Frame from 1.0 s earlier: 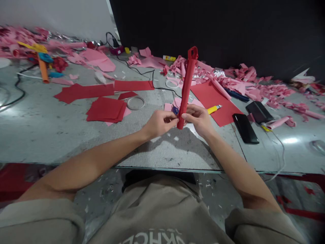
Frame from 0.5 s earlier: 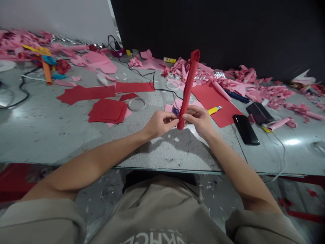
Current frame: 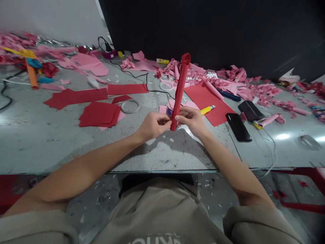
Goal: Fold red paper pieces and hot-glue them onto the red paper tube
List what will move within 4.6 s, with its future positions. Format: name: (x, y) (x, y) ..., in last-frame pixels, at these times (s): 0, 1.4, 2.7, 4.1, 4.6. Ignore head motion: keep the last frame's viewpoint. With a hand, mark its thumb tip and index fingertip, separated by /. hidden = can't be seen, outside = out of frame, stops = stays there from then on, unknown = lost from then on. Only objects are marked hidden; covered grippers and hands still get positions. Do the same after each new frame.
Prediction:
red paper tube: (180, 92) (158, 96) (166, 91) stops
blue hot glue gun: (170, 113) (174, 119) (173, 120) (178, 120) (178, 121)
left hand: (173, 122)/(173, 127) (156, 105)/(151, 103) (159, 137)/(161, 130) (163, 126)/(171, 125) (163, 123)/(166, 123)
right hand: (175, 117)/(174, 111) (180, 107)/(176, 106) (177, 112)/(174, 112) (177, 113)/(171, 110) (179, 114)/(175, 100)

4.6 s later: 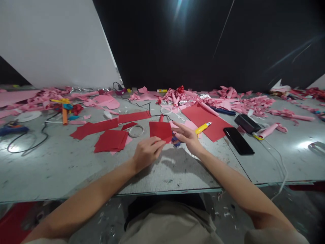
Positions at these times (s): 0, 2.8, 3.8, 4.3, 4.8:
small red paper sheet: (160, 131) (172, 142) (175, 145) (166, 138) (169, 132)
blue hot glue gun: (176, 140) (176, 140) (175, 136) (178, 129) (181, 127)
left hand: (163, 144)/(166, 143) (162, 137)/(162, 143) (164, 152)/(168, 152) (162, 138)/(161, 142) (164, 140)/(163, 141)
right hand: (175, 134)/(172, 123) (175, 137)/(172, 138) (183, 139)/(178, 136) (183, 130)/(179, 130) (168, 141)/(169, 138)

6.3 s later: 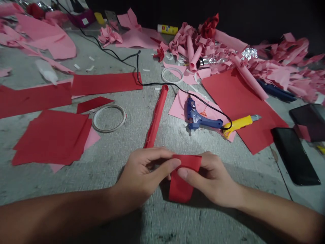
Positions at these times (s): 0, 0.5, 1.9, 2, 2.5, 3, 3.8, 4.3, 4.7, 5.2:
small red paper sheet: (183, 178) (183, 178) (179, 190) (179, 190) (180, 189) (179, 205) (173, 191) (159, 160) (174, 154) (178, 149)
left hand: (181, 161)/(180, 171) (180, 161)/(180, 173) (177, 164)/(182, 173) (177, 164)/(182, 173) (175, 162)/(180, 173) (182, 175)/(188, 173) (165, 163)/(171, 172) (139, 133)/(144, 138) (148, 143)/(146, 141) (177, 164)/(176, 154)
right hand: (177, 172)/(169, 180) (177, 174)/(169, 179) (189, 163)/(202, 184) (189, 164)/(202, 184) (184, 173)/(198, 191) (176, 190)/(201, 197) (174, 198)/(197, 204) (183, 182)/(182, 198) (196, 170)/(185, 157) (196, 148)/(188, 151)

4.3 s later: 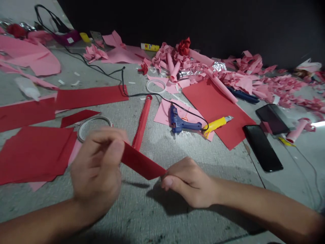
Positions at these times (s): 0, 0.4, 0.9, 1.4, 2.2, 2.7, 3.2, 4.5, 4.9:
small red paper sheet: (142, 163) (154, 156) (160, 152) (161, 156) (163, 160) (164, 160) (163, 160) (162, 152) (165, 155)
left hand: (121, 140)/(126, 144) (130, 148)/(128, 147) (160, 165)/(157, 156) (163, 165)/(163, 148) (164, 170)/(171, 141) (161, 167)/(167, 156) (163, 164)/(170, 159) (155, 153)/(158, 157) (155, 156)/(155, 165)
right hand: (164, 180)/(167, 196) (173, 167)/(166, 157) (175, 149)/(170, 153) (180, 156)/(169, 145) (167, 172)/(165, 152) (168, 174)/(168, 148) (172, 161)/(168, 153) (174, 160)/(174, 138) (178, 157)/(178, 148)

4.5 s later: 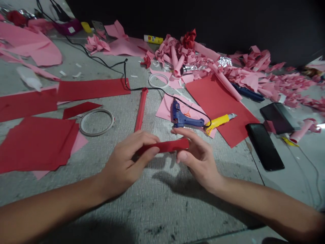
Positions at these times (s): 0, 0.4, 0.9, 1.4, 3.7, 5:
small red paper sheet: (164, 146) (167, 150) (167, 158) (167, 158) (181, 182) (186, 160)
left hand: (156, 147)/(160, 151) (156, 150)/(156, 159) (160, 154)/(158, 164) (162, 152)/(161, 161) (162, 184)/(164, 180) (165, 176)/(172, 182)
right hand: (176, 154)/(176, 132) (180, 152)/(180, 143) (181, 149)/(178, 152) (179, 148)/(176, 151) (158, 187)/(162, 198) (172, 173)/(173, 182)

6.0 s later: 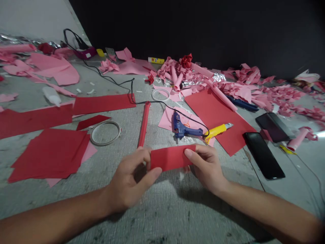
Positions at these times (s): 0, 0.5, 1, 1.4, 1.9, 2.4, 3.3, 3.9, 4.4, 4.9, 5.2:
small red paper sheet: (173, 157) (170, 160) (169, 161) (168, 159) (166, 156) (163, 161) (166, 158) (167, 158) (168, 162) stops
left hand: (156, 164)/(146, 167) (169, 169)/(171, 148) (169, 172)/(171, 153) (165, 168)/(168, 153) (160, 160)/(165, 154) (166, 163)/(168, 158) (165, 158)/(165, 161) (161, 156)/(161, 166) (163, 161)/(164, 167) (162, 161)/(160, 169) (162, 161)/(161, 168)
right hand: (186, 150)/(184, 162) (180, 154)/(179, 166) (180, 152)/(173, 148) (179, 152)/(172, 148) (174, 166)/(171, 147) (176, 158)/(171, 156) (178, 154)/(174, 154) (178, 153)/(174, 155) (176, 157)/(171, 159) stops

